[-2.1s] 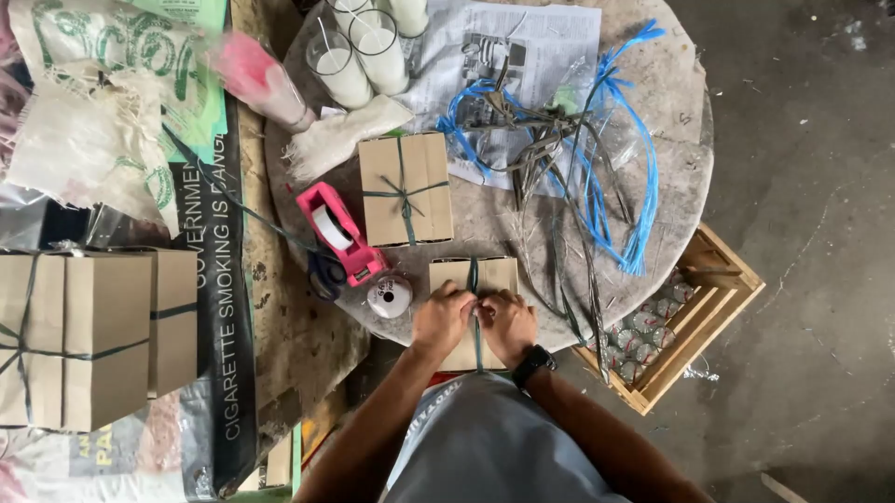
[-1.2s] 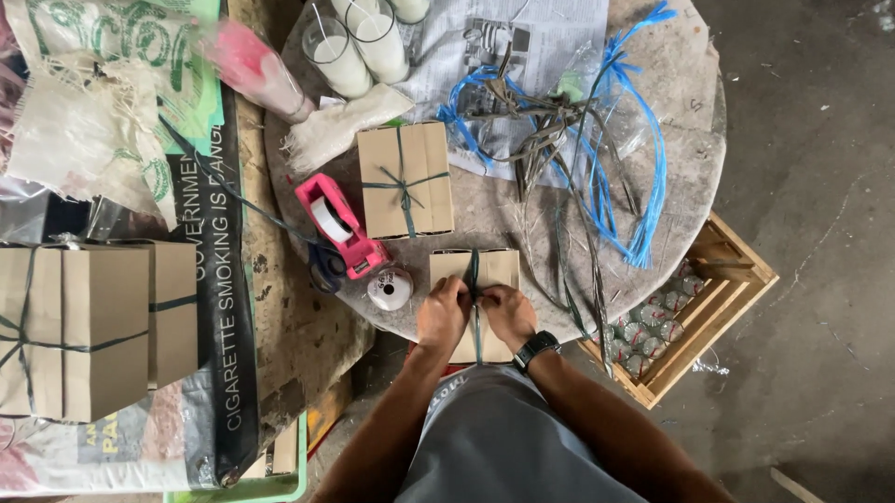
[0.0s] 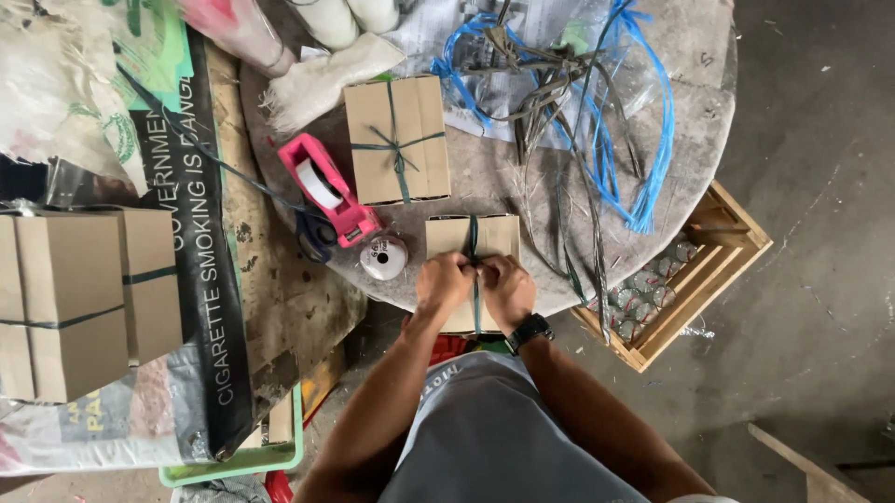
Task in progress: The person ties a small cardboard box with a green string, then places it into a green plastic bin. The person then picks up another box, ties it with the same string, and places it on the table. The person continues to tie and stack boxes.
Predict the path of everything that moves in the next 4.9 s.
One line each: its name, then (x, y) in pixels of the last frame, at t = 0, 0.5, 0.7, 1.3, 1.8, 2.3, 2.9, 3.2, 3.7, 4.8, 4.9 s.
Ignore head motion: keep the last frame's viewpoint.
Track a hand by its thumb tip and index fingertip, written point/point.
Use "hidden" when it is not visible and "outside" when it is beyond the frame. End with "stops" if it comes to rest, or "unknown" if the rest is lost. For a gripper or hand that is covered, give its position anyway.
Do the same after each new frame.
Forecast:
left hand: (473, 271)/(472, 268) (470, 269)/(472, 266) (466, 268)/(469, 265) (467, 267)/(464, 266) (469, 266)/(465, 267) (470, 269)/(465, 262) (473, 274)/(467, 268) (470, 271)/(464, 269) (474, 275)/(466, 268) (486, 275)/(476, 272) (493, 278)/(476, 271)

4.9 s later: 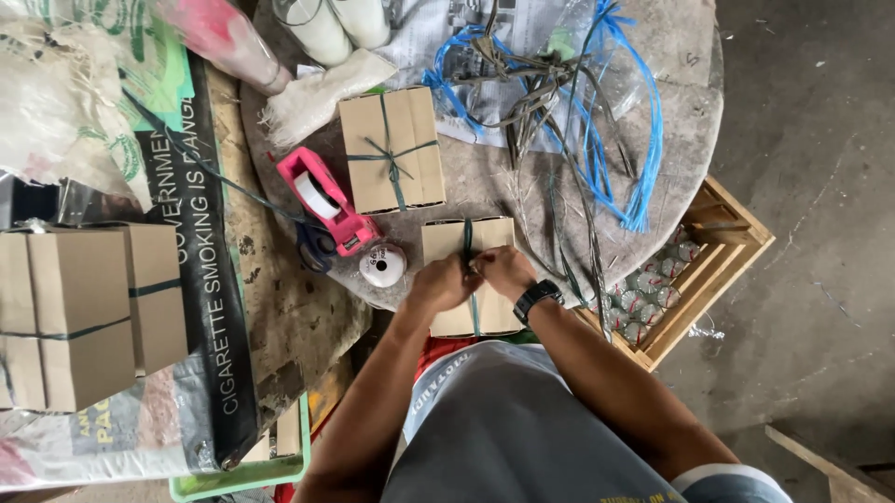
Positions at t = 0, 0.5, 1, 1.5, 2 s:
small cardboard box: (470, 277) (471, 279) (467, 275) (471, 272) (404, 158)
green string: (468, 265) (470, 268) (467, 275) (471, 274) (402, 159)
left hand: (489, 277)/(473, 271) (476, 284)/(473, 285) (468, 321)/(461, 320) (441, 312)/(414, 293) (385, 213)/(348, 177)
right hand: (476, 265)/(472, 270) (471, 266)/(470, 265) (466, 261)/(470, 262) (506, 266)/(516, 259) (436, 183)/(453, 167)

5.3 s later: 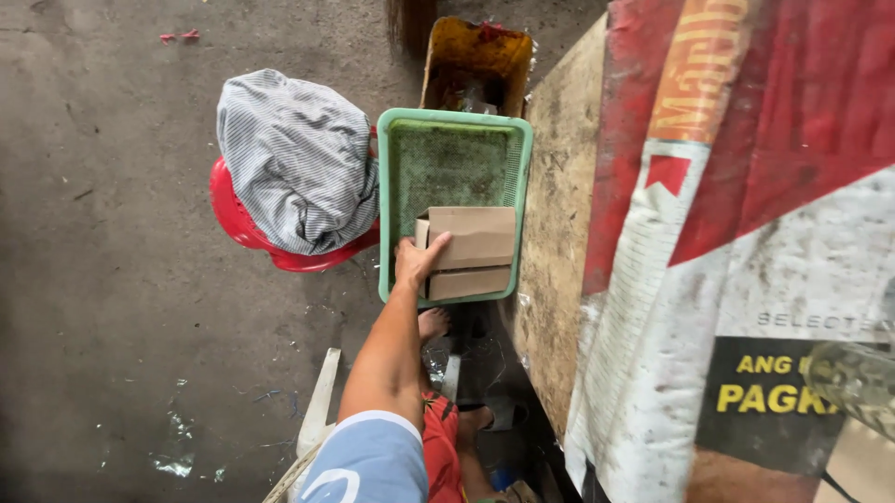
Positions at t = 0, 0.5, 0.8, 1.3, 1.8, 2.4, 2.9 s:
small cardboard box: (467, 251) (453, 259) (402, 312) outside outside outside outside
left hand: (450, 235)/(415, 241) (417, 243)/(403, 240) (335, 289)/(351, 272) (464, 392)/(466, 365) outside outside outside

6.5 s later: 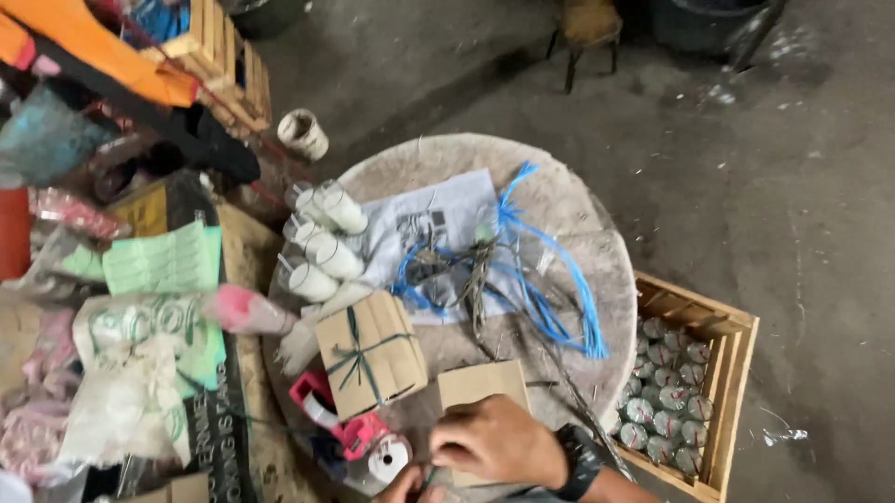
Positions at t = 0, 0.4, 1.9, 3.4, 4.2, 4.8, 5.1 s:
small cardboard box: (485, 405) (485, 405) (491, 410) (545, 455) (486, 432) (480, 431) (477, 434)
green string: (427, 472) (471, 451) (446, 462) (479, 408) (469, 458) (452, 459) (446, 466)
left hand: (436, 477)/(450, 463) (370, 488)/(372, 495) (432, 479)/(423, 466) (477, 415)/(473, 440) (462, 459)/(466, 463) (450, 467)/(447, 465) (434, 473)/(433, 473)
right hand: (431, 464)/(439, 458) (561, 417)/(558, 421) (483, 446)/(470, 447) (526, 424)/(496, 420) (485, 431)/(499, 403) (495, 409)/(502, 383) (517, 377)/(514, 374)

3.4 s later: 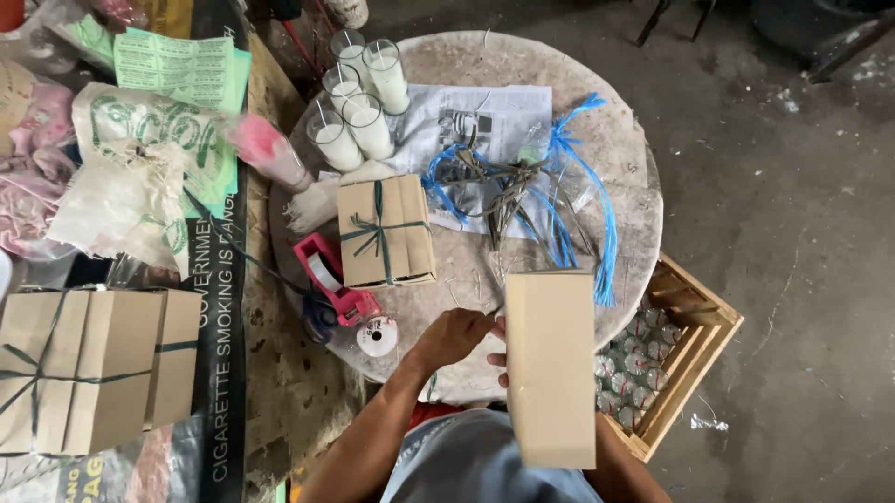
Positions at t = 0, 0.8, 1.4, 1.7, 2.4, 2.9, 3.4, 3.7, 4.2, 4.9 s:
small cardboard box: (551, 366) (488, 338) (478, 337) (475, 339) (475, 339) (475, 339) (475, 339) (479, 332) (491, 320) (482, 338)
green string: (495, 312) (447, 363) (438, 357) (430, 362) (508, 308) (515, 303) (508, 287) (512, 278) (519, 272) (516, 270)
left hand: (493, 316)/(480, 339) (441, 362)/(443, 366) (435, 363)/(431, 361) (418, 364)/(415, 364) (440, 371)/(432, 372) (433, 369)/(430, 374) (418, 379)/(413, 385) (467, 366)/(460, 370) (479, 322)/(477, 308) (495, 317)/(490, 292)
right hand: (540, 336)/(508, 327) (489, 336)/(502, 319) (499, 321)/(509, 302) (523, 302)/(520, 299) (510, 297)/(511, 286) (527, 288)/(527, 282) (528, 269)/(520, 261) (541, 246)/(534, 240) (542, 254)/(534, 249) (536, 246)/(531, 236)

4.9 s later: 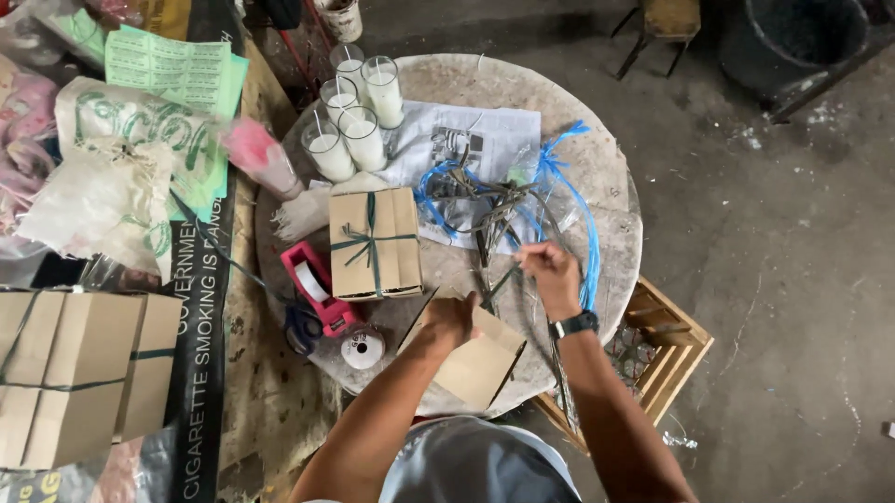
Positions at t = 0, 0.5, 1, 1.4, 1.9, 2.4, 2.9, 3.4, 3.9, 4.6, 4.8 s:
green string: (501, 282) (462, 317) (469, 337) (446, 335) (459, 351) (467, 343) (466, 341) (471, 342) (484, 337) (484, 338) (474, 341)
left hand: (478, 329)/(473, 303) (473, 338)/(460, 315) (476, 366)/(473, 373) (419, 355)/(427, 353) (444, 381)/(443, 381) (445, 353)/(451, 354) (464, 333)/(457, 336) (486, 316)/(486, 317) (493, 318)/(493, 315) (487, 322)/(486, 315) (476, 324)/(475, 318)
right hand: (522, 260)/(517, 250) (465, 301)/(462, 298) (463, 395)/(461, 381) (459, 376)/(456, 380) (446, 364)/(454, 375) (455, 351)/(450, 351) (476, 337)/(469, 345) (478, 334)/(478, 339) (495, 337)/(498, 330) (494, 327)/(493, 331) (484, 331)/(483, 337)

